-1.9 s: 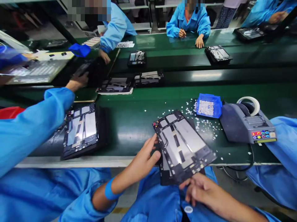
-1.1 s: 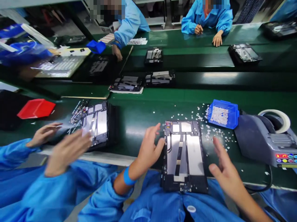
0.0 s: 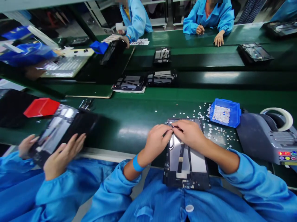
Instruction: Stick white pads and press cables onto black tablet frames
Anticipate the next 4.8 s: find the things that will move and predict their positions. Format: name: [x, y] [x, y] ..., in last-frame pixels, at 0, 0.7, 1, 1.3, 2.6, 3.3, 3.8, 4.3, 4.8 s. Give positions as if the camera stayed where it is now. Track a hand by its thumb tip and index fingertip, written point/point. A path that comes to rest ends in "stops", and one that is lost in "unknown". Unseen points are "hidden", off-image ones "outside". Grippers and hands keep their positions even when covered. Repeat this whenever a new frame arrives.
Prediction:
left hand: [171, 130]/[173, 131] [169, 129]/[167, 129] [170, 129]/[168, 129] [168, 130]/[169, 131] [169, 130]/[169, 132] [164, 126]/[167, 125] [164, 128]/[168, 123] [165, 128]/[170, 123] [164, 127]/[170, 124]
right hand: [174, 128]/[170, 128] [227, 114]/[227, 118] [192, 124]/[190, 125] [174, 127]/[174, 130] [176, 126]/[175, 130] [191, 120]/[189, 122] [176, 120]/[178, 126] [175, 120]/[178, 125] [178, 125]/[173, 124]

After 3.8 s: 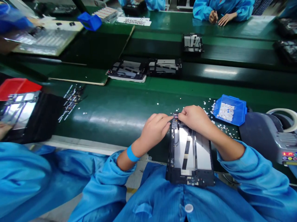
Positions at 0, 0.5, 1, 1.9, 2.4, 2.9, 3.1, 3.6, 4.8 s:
small strip of tape: hidden hidden hidden hidden hidden [266, 158] [214, 137] hidden hidden
left hand: [168, 123]/[173, 118] [169, 122]/[175, 117] [168, 122]/[175, 118] [167, 122]/[174, 116] [180, 119]/[178, 109] [184, 126]/[183, 117] [208, 139]/[206, 131] [172, 124]/[173, 127] [179, 118]/[179, 120]
right hand: [181, 115]/[183, 121] [180, 115]/[182, 120] [183, 120]/[177, 118] [188, 122]/[180, 119] outside/[296, 171] [266, 160]/[258, 161] [220, 141]/[214, 142] [192, 120]/[184, 117] [192, 122]/[185, 116]

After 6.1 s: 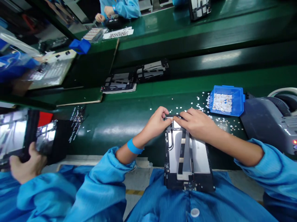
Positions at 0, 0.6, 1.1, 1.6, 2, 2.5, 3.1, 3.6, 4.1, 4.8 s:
black tablet frame with silver panel: [188, 154] [188, 154] [181, 145] [111, 130] stops
left hand: [170, 120]/[168, 116] [170, 121]/[169, 113] [164, 152]/[161, 132] [108, 125]/[104, 119] [169, 125]/[172, 123] [167, 129]/[170, 124] [166, 129]/[169, 130] [169, 128]/[171, 130] [168, 128]/[168, 128] [167, 132]/[167, 133]
right hand: [184, 123]/[176, 118] [183, 121]/[177, 118] [203, 164]/[197, 144] [194, 130]/[188, 124] [184, 124]/[179, 120] [172, 126]/[170, 126] [170, 129]/[167, 127] [183, 123]/[180, 126] [225, 102]/[224, 101] [176, 129]/[175, 132]

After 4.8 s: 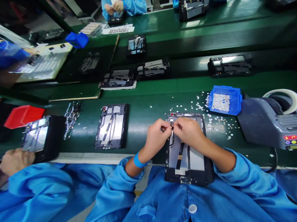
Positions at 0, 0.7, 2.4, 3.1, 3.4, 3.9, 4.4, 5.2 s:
small strip of tape: hidden hidden hidden [275, 152] [198, 135] hidden hidden hidden
left hand: [168, 129]/[168, 129] [163, 123]/[166, 123] [165, 131]/[166, 122] [164, 135]/[159, 124] [194, 140]/[192, 133] [168, 128]/[168, 131] [171, 126]/[172, 128] [173, 120]/[173, 122]
right hand: [177, 126]/[176, 129] [203, 113]/[201, 115] unknown

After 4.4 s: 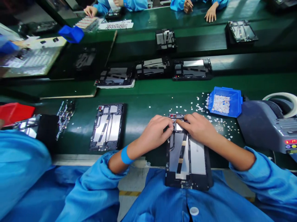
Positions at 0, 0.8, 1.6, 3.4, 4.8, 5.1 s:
black tablet frame with silver panel: [193, 69] [193, 69] [193, 69] hidden [189, 150] [191, 152]
left hand: [171, 128]/[172, 130] [173, 121]/[173, 123] [173, 121]/[171, 117] [133, 132]/[133, 124] [175, 150]/[169, 132] [172, 137]/[176, 126]

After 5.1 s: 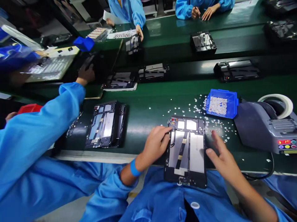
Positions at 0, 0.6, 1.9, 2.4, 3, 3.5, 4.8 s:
left hand: [168, 136]/[172, 127] [169, 121]/[172, 119] [169, 128]/[172, 129] [171, 128]/[173, 128] [169, 123]/[168, 125] [169, 126]/[170, 128] [169, 126]/[170, 128]
right hand: [206, 151]/[210, 133] [187, 124]/[182, 119] [175, 126]/[172, 128] [177, 127]/[176, 130] [195, 120]/[193, 121] [177, 124]/[175, 127] [188, 124]/[188, 126]

